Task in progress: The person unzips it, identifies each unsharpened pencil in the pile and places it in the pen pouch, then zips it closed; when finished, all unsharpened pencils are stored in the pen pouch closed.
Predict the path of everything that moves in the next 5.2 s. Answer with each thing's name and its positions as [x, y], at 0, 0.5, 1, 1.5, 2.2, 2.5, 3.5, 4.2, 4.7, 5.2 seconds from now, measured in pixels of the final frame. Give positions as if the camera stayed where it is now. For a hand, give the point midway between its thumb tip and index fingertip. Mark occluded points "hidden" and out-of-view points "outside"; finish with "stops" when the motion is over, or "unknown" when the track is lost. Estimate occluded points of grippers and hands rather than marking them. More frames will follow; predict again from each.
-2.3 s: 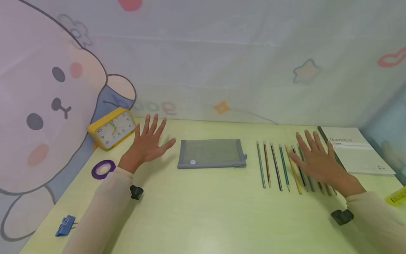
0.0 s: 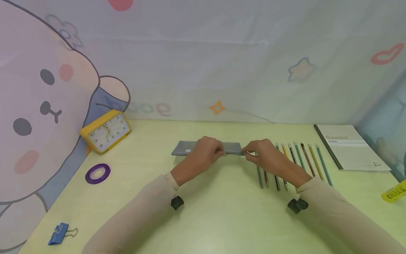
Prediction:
gray mesh pen pouch: [207, 148] [222, 140] [220, 141] [222, 148] [213, 155] stops
yellow unsharpened pencil: [316, 162] [316, 162] [316, 162] [316, 162] [316, 162] [316, 162] [316, 162] [328, 170] [328, 169] [320, 162]
left hand: [222, 154] [182, 140] [186, 150] [204, 150] [210, 154] [209, 155] [207, 154] stops
right hand: [240, 153] [252, 150] [249, 146] [248, 149] [242, 143] [256, 137] [311, 156] [306, 158] [304, 156] [298, 147]

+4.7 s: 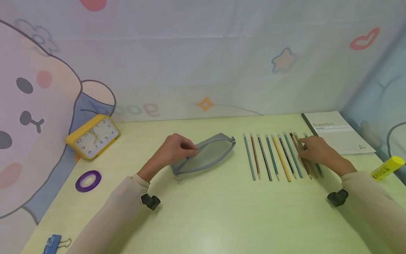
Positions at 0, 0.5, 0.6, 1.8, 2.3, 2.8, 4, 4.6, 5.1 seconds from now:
yellow unsharpened pencil: [307, 155] [297, 149] [294, 146] [212, 158] [214, 154] hidden hidden hidden hidden
teal unsharpened pencil: [293, 155] [293, 155] [293, 155] [293, 155] [293, 155] [293, 155] [293, 155] [298, 152] [292, 144]
left hand: [197, 150] [196, 151] [197, 150] [207, 148] [209, 147] [206, 146] stops
right hand: [293, 145] [287, 136] [285, 134] [215, 143] [213, 142] [244, 139] [284, 145] [281, 144] [279, 138]

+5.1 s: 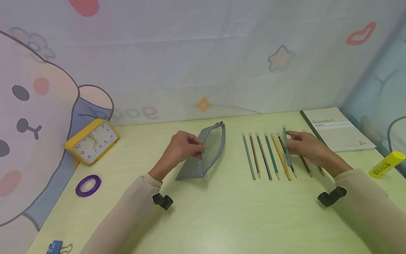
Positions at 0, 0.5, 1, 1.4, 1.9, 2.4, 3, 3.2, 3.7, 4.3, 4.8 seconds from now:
teal unsharpened pencil: [286, 147] [247, 150] [211, 154] hidden hidden hidden hidden hidden hidden hidden hidden
yellow unsharpened pencil: [281, 157] [281, 157] [281, 157] [281, 157] [281, 157] [281, 157] [281, 157] [284, 158] [281, 157] [270, 151] [232, 157]
right hand: [278, 136] [246, 139] [215, 143] [206, 141] [212, 142] [249, 137] [270, 146] [270, 153] [268, 150] [260, 141] [225, 145]

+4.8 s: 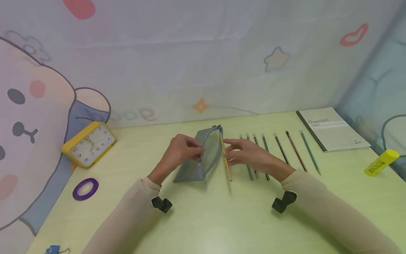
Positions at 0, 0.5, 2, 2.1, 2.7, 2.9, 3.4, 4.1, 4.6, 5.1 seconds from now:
yellow unsharpened pencil: [226, 158] [208, 159] hidden hidden hidden hidden hidden hidden hidden hidden
dark striped unsharpened pencil: [257, 143] [257, 143] [257, 143] [257, 143] [263, 158] [263, 158] [261, 158] [257, 153] [248, 146] [217, 155]
right hand: [222, 146] [209, 143] [259, 144] [258, 144] [254, 146] [253, 148] [254, 152] [250, 141] [245, 137] [217, 144]

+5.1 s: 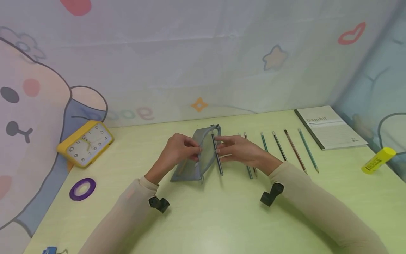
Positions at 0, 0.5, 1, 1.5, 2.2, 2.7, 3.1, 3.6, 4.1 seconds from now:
teal unsharpened pencil: [249, 171] [249, 171] [249, 171] [249, 171] [243, 156] [243, 155] [243, 155] [225, 156] [215, 156]
right hand: [215, 143] [201, 144] [217, 140] [240, 144] [235, 149] [234, 152] [234, 147] [219, 148] [211, 150]

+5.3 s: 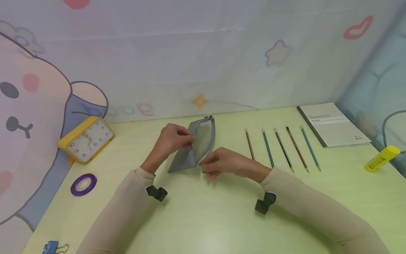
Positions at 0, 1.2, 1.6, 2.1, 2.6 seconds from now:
gray mesh pen pouch: [195, 145] [199, 137] [205, 129] [209, 126] [209, 131]
left hand: [194, 138] [194, 154] [196, 145] [192, 143] [177, 143]
right hand: [201, 166] [203, 151] [206, 142] [221, 131] [242, 130]

